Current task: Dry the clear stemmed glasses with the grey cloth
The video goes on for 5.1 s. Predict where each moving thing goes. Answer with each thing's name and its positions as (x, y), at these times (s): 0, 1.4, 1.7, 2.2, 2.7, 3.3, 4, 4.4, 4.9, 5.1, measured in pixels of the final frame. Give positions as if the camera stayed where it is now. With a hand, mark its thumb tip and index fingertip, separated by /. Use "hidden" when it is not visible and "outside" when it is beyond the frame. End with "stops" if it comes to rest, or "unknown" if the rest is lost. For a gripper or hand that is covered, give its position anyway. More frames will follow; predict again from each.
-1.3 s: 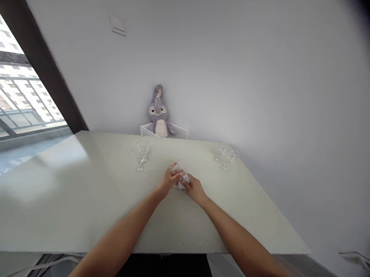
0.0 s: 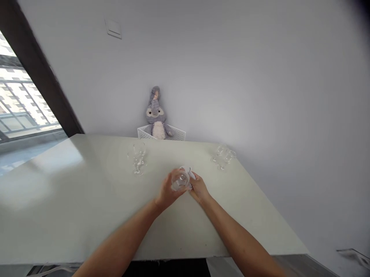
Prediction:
grey cloth: (188, 177) (173, 189) (173, 191) (173, 191) (167, 185) (187, 179) (179, 186) (172, 191) (172, 192) (177, 189)
clear stemmed glass: (180, 180) (230, 166) stops
clear stemmed glass: (135, 161) (135, 161) (135, 161) (135, 161) (136, 162) (165, 161) (173, 170) (171, 178) (170, 176) (171, 174)
left hand: (187, 188)/(182, 172) (188, 194)/(189, 187) (187, 194)/(189, 188) (144, 168)/(146, 169) (127, 164)/(136, 163) (159, 161)/(160, 160) (174, 178)/(175, 165) (168, 170)/(173, 173) (168, 169)/(172, 170) (173, 177)/(175, 167)
right hand: (187, 175)/(185, 172) (226, 172)/(225, 175) (227, 174)/(226, 178) (230, 185)/(230, 187) (168, 196)/(167, 192) (195, 167)/(194, 165) (182, 172)/(178, 175) (170, 185)/(169, 181) (172, 182)/(170, 179) (180, 174)/(178, 175)

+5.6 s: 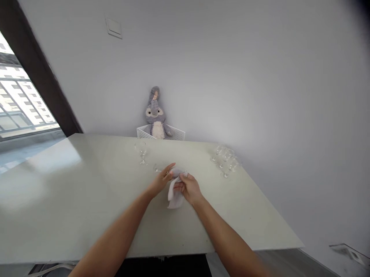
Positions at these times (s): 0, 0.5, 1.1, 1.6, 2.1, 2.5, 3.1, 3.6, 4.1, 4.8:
grey cloth: (176, 190) (176, 190) (184, 185) (201, 163) (187, 169) (180, 175) (176, 185) (178, 181) (173, 179) (177, 185)
clear stemmed glass: (172, 173) (174, 175) (178, 176) (165, 162) (178, 174) (179, 169) (178, 167) (168, 172) (159, 167) (162, 167)
left hand: (174, 173)/(176, 167) (170, 169)/(173, 170) (173, 181)/(173, 180) (161, 166)/(169, 170) (176, 181)/(173, 185) (175, 176)/(176, 175) (175, 174)/(173, 170) (173, 171)/(169, 166) (164, 166)/(158, 162) (168, 169)/(167, 164)
right hand: (179, 175)/(177, 175) (176, 177)/(175, 176) (184, 185)/(179, 179) (202, 167)/(200, 167) (181, 175)/(177, 170) (187, 169)/(181, 170) (178, 175)/(177, 177) (174, 180)/(174, 183) (166, 193)/(162, 185) (180, 174)/(177, 174)

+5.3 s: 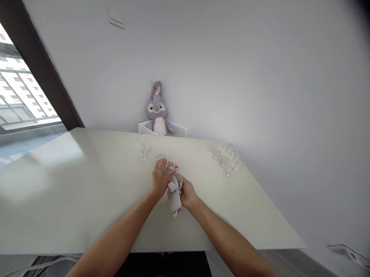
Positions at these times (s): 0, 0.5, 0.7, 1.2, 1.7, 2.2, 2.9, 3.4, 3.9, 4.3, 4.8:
grey cloth: (174, 195) (179, 186) (175, 190) (179, 191) stops
clear stemmed glass: (164, 167) (177, 178) (172, 171) (178, 174) (202, 165) (240, 176) stops
left hand: (176, 169)/(167, 162) (180, 176)/(177, 170) (174, 170)/(171, 164) (177, 175)/(177, 166) (180, 183)/(183, 171) (181, 182)/(183, 179) stops
right hand: (178, 173)/(174, 182) (180, 173)/(179, 174) (176, 175)/(175, 180) (180, 176)/(178, 170) (195, 169)/(195, 168) (236, 179)/(238, 179) (239, 185)/(239, 181) (214, 176)/(218, 167) (206, 170)/(210, 161) (200, 155)/(207, 150) (198, 156)/(203, 151)

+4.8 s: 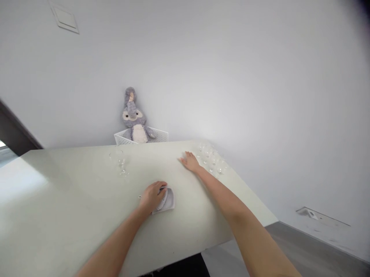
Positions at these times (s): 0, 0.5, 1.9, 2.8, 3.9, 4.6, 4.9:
grey cloth: (165, 200) (160, 200) (152, 200) (152, 204) (157, 195) (154, 203) (163, 193)
clear stemmed glass: (120, 162) (120, 162) (121, 168) (131, 168) (154, 178) (158, 185) (155, 180)
left hand: (165, 189)/(167, 185) (152, 185)/(154, 174) (115, 171)/(119, 172) (124, 169)/(130, 168) (157, 183)/(156, 172) (151, 176)/(160, 179) (156, 179)/(161, 173)
right hand: (180, 159)/(184, 153) (159, 189)/(155, 183) (160, 184)/(160, 185) (156, 192)/(156, 188) (161, 186)/(157, 178) (156, 194)/(155, 190) (163, 185)/(160, 184)

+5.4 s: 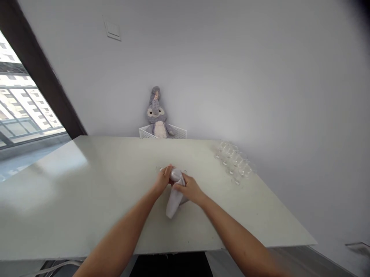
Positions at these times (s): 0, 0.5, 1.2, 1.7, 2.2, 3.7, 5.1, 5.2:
grey cloth: (175, 195) (178, 189) (181, 182) (190, 185) (181, 167) (186, 173) (188, 167) (186, 172)
clear stemmed glass: (175, 174) (175, 173) (184, 170) (186, 171) (175, 172) (176, 167) (172, 157) (173, 158)
left hand: (174, 166)/(178, 170) (175, 168)/(179, 169) (174, 169)/(176, 165) (178, 175)/(179, 170) (175, 177)/(173, 180) (179, 170)/(177, 165) (179, 160)/(171, 157) (180, 160)/(170, 156)

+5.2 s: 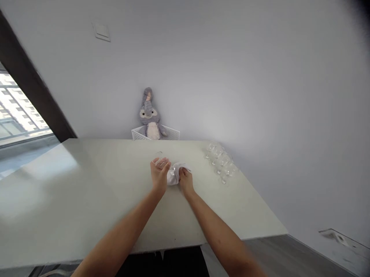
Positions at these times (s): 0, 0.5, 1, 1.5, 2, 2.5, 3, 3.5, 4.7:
grey cloth: (175, 174) (168, 189) (172, 184) (173, 183) (174, 185) (182, 201) (196, 163) (200, 180) (188, 201)
clear stemmed glass: (161, 162) (162, 163) (215, 183) (239, 183) (243, 189) stops
left hand: (168, 163)/(160, 159) (171, 167)/(160, 158) (180, 191)/(178, 174) (176, 192)/(180, 181) (174, 179)/(178, 175) (179, 191)/(186, 186) (174, 184)/(176, 177) (168, 179)/(167, 174) (174, 194)/(178, 192)
right hand: (180, 169)/(176, 174) (179, 172)/(178, 168) (204, 183)/(202, 182) (230, 188)/(230, 196) (226, 205)/(224, 201) (198, 200)/(194, 198) (208, 156)/(205, 156) (216, 198)/(214, 197) (207, 189)/(200, 185)

